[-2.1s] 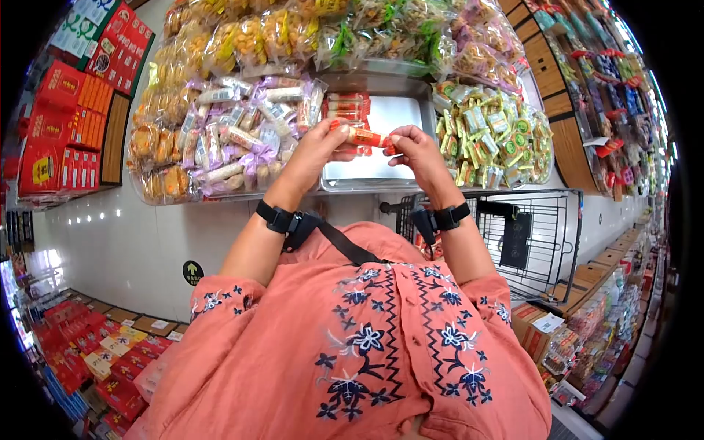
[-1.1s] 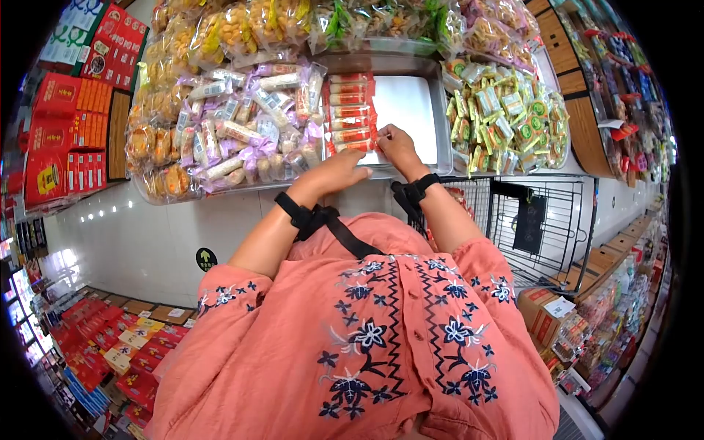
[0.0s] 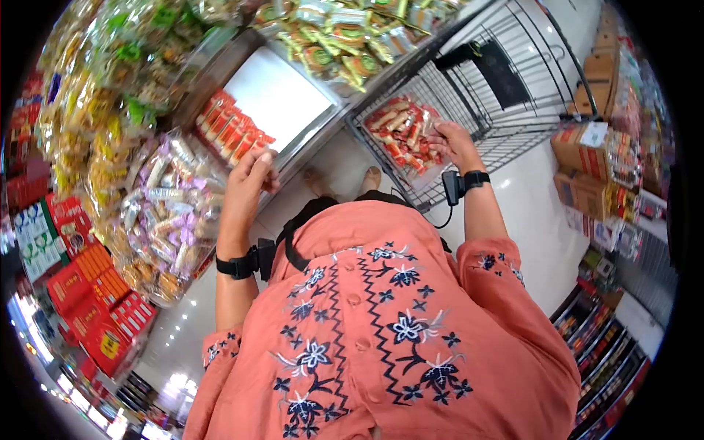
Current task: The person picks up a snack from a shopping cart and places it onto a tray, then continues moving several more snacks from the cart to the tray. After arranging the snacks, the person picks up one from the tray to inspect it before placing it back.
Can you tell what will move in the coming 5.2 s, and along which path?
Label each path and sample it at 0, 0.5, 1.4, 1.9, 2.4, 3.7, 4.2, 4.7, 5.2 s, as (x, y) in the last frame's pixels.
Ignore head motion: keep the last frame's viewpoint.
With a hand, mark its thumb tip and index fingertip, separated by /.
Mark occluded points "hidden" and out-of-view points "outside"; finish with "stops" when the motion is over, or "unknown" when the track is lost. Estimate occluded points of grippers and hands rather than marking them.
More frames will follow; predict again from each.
red and cream wrapped snack bar: hidden hidden (413, 140) (368, 131) (260, 147) (262, 160) stops
left hand: (266, 156)/(277, 154) (325, 143)/(328, 146) (363, 129)/(362, 126) (345, 123)/(348, 122) (206, 164)/(208, 155) (260, 175)/(257, 167) (280, 152)/(282, 145) (334, 142)/(332, 137) (322, 153)/(320, 151)
right hand: (438, 124)/(434, 126) (405, 147)/(406, 143) (428, 137)/(421, 144) (397, 124)/(391, 128) (271, 124)/(272, 126) (265, 140)/(267, 134) (435, 68)/(428, 74) (416, 122)/(419, 118) (410, 119)/(409, 115)

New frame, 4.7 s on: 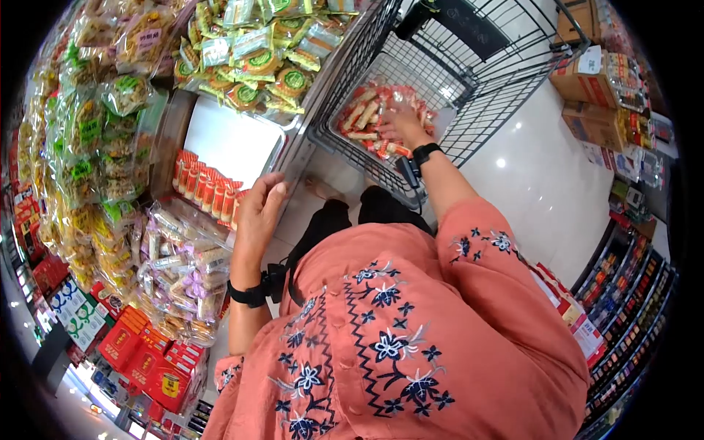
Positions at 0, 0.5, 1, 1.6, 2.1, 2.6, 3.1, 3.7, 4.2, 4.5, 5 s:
red and cream wrapped snack bar: hidden hidden (368, 138) (247, 192) (220, 217) (233, 218) (236, 213) (238, 216) (240, 216) (238, 220) (238, 210)
left hand: (280, 186)/(282, 176) (275, 198)/(277, 192) (270, 190)/(272, 182) (233, 210)/(237, 194) (196, 234)/(200, 223) (205, 219)/(217, 221) (215, 212)/(230, 215) (210, 213)/(226, 208) (212, 209)/(223, 207) (208, 216)/(218, 216) (219, 219)/(222, 217)
right hand: (383, 113)/(388, 105) (380, 108)/(378, 103) (390, 126)/(394, 129) (255, 171)/(261, 165) (222, 201)/(225, 193) (241, 204)/(240, 197) (246, 202)/(240, 194) (246, 202)/(241, 197) (247, 205)/(239, 198) (243, 205)/(236, 195) (231, 198)/(229, 191)

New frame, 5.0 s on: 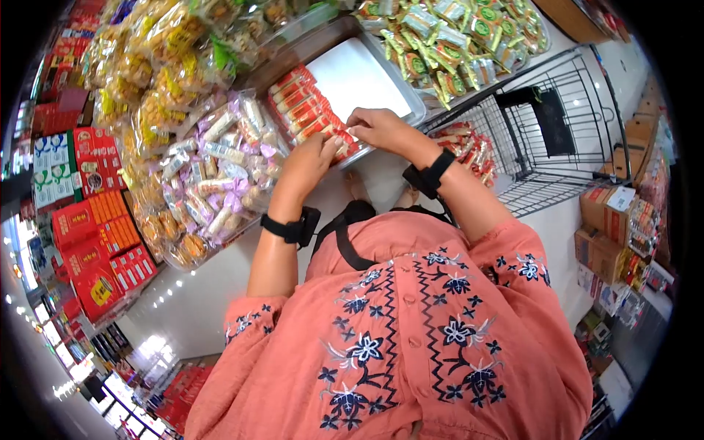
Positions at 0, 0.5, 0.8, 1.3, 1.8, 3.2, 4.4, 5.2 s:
red and cream wrapped snack bar: hidden hidden hidden hidden (472, 143) (339, 72) (328, 52) (330, 52)
left hand: (337, 139)/(328, 143) (387, 108)/(389, 113) (412, 115)/(411, 120) (405, 136)/(403, 139) (396, 122)/(397, 126) (344, 76)/(343, 75) (348, 65)/(341, 48) (390, 84)/(390, 82)
right hand: (353, 131)/(351, 125) (522, 133)/(518, 133) (486, 150)/(484, 145) (459, 141)/(459, 140) (499, 147)/(497, 147) (350, 98)/(352, 98) (389, 117)/(385, 118) (504, 130)/(499, 132)

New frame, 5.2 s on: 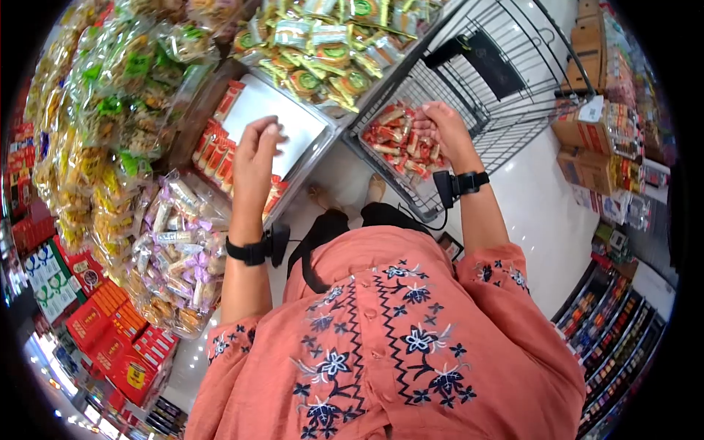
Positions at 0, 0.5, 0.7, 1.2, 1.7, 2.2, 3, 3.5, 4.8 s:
red and cream wrapped snack bar: hidden hidden hidden hidden hidden hidden (399, 148) (384, 139) (233, 140)
left hand: (272, 127)/(277, 120) (349, 162)/(351, 161) (351, 163)/(352, 163) (343, 164)/(344, 163) (366, 153)/(367, 153) (350, 165)/(349, 164) (350, 161)/(350, 162) (351, 137)/(356, 131) (219, 159)/(219, 145)
right hand: (427, 105)/(423, 109) (402, 139)/(408, 130) (399, 139)/(405, 131) (397, 139)/(398, 143) (441, 151)/(440, 149) (398, 163)/(406, 156) (402, 154)/(402, 159) (411, 133)/(398, 145) (242, 123)/(248, 115)

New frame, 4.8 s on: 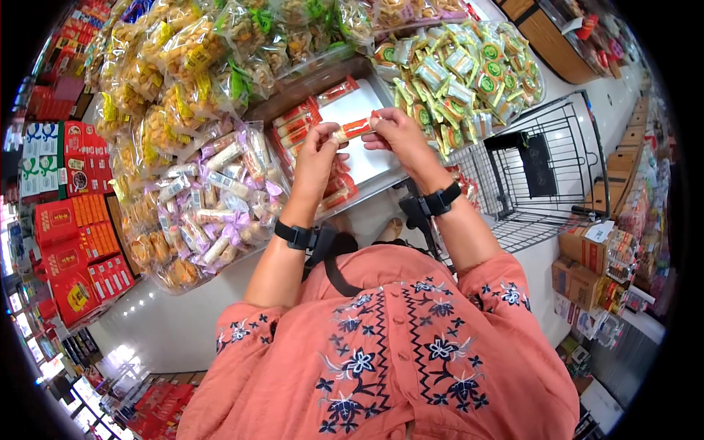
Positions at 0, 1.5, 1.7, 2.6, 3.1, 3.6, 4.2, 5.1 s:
red and cream wrapped snack bar: (354, 129) (338, 104) stops
red and cream wrapped snack bar: hidden hidden hidden hidden hidden hidden (495, 198) (373, 139)
left hand: (335, 137)/(336, 125) (340, 161)/(338, 153) (343, 164)/(341, 156) (360, 117)/(357, 114) (423, 187)/(419, 180) (423, 198)/(419, 194) (472, 196)/(464, 184) (354, 152)/(355, 146)
right hand: (373, 120)/(373, 116) (351, 100)/(352, 89) (354, 100)/(356, 90) (481, 196)/(475, 191) (467, 195)/(470, 189) (465, 195)/(466, 196) (524, 198)/(519, 199) (406, 128)/(402, 128)

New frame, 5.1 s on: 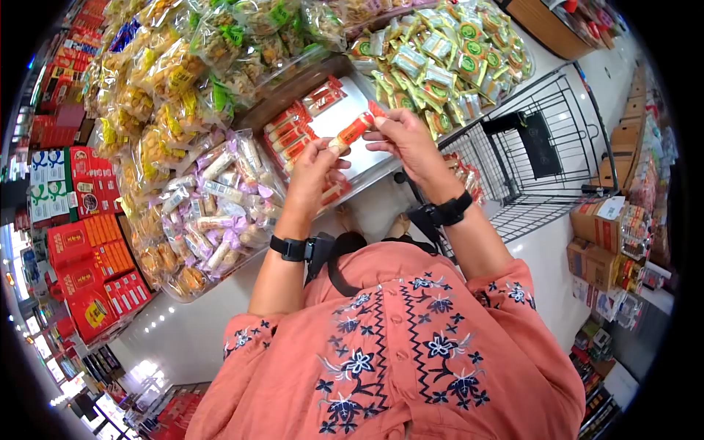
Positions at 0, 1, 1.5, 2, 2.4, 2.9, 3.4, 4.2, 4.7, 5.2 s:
red and cream wrapped snack bar: (352, 132) (327, 111) stops
red and cream wrapped snack bar: hidden hidden hidden hidden hidden hidden hidden (485, 172) (393, 172) (348, 137)
left hand: (334, 147)/(337, 142) (324, 144)/(316, 136) (327, 145)/(322, 139) (341, 151)/(341, 153) (391, 160)/(392, 163) (424, 192)/(422, 195) (422, 199)/(418, 200) (458, 153)/(452, 146) (372, 146)/(380, 150) (345, 156)/(338, 149)
right hand: (381, 117)/(379, 118) (330, 103)/(334, 109) (334, 106)/(333, 114) (357, 127)/(354, 132) (492, 162)/(485, 163) (465, 186)/(474, 186) (467, 187)/(472, 189) (506, 178)/(483, 183) (407, 170)/(395, 174) (350, 138)/(348, 144)

